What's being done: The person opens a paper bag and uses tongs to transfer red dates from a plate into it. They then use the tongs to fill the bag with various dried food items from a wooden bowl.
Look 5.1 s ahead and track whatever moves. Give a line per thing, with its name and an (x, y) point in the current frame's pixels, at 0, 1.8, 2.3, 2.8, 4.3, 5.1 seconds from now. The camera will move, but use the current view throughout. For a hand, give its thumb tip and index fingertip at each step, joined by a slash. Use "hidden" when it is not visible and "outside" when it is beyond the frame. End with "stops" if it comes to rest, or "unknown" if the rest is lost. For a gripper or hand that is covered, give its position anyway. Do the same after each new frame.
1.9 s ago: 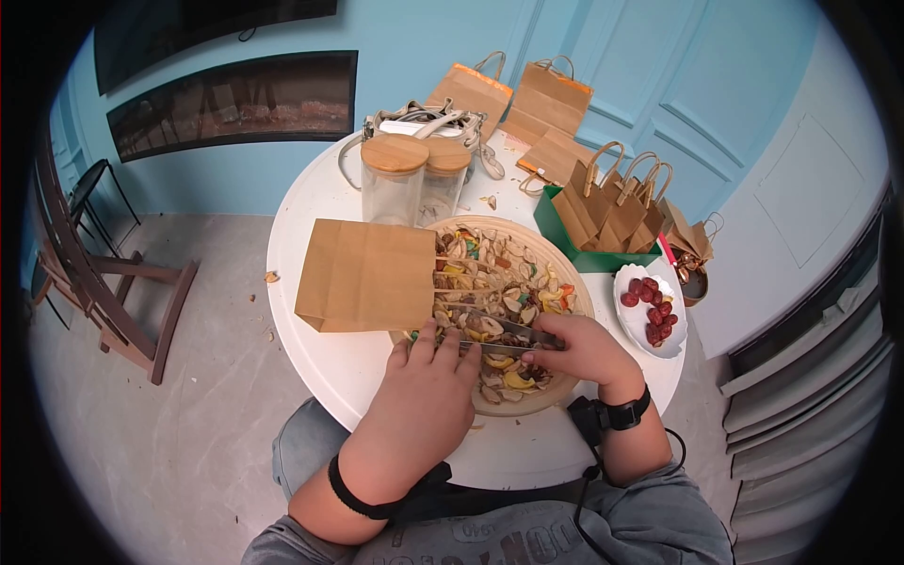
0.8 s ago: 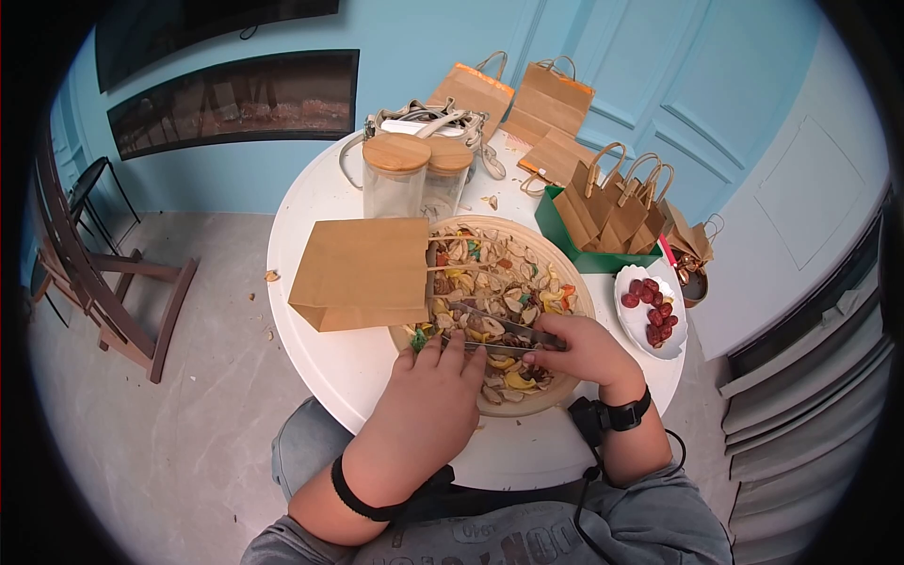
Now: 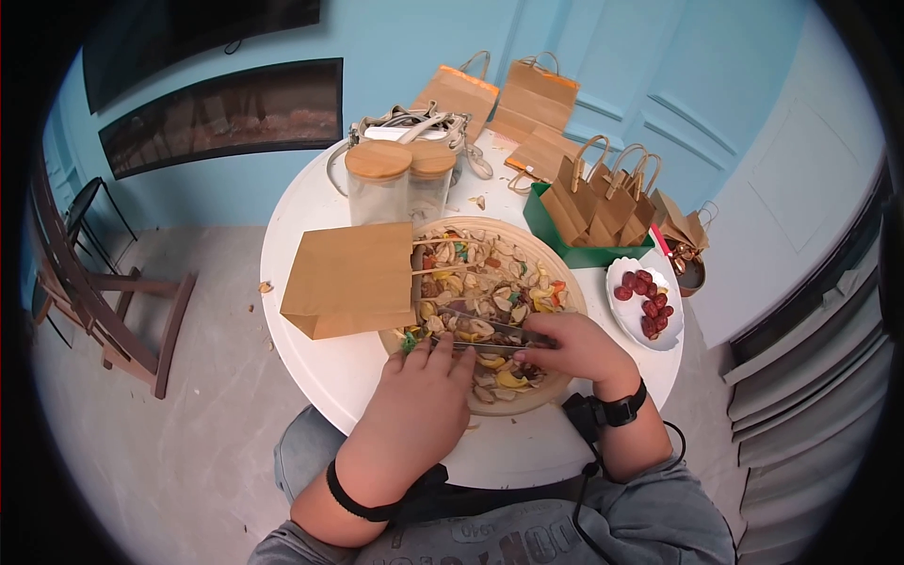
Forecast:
metal tongs: (500, 335) (503, 329) (503, 328) (502, 329) (519, 312) (518, 318)
right hand: (518, 359)/(535, 342) (523, 355)/(534, 336) (522, 353)/(537, 337) (520, 351)/(538, 337) (536, 337)/(558, 327) (534, 338)/(555, 329)

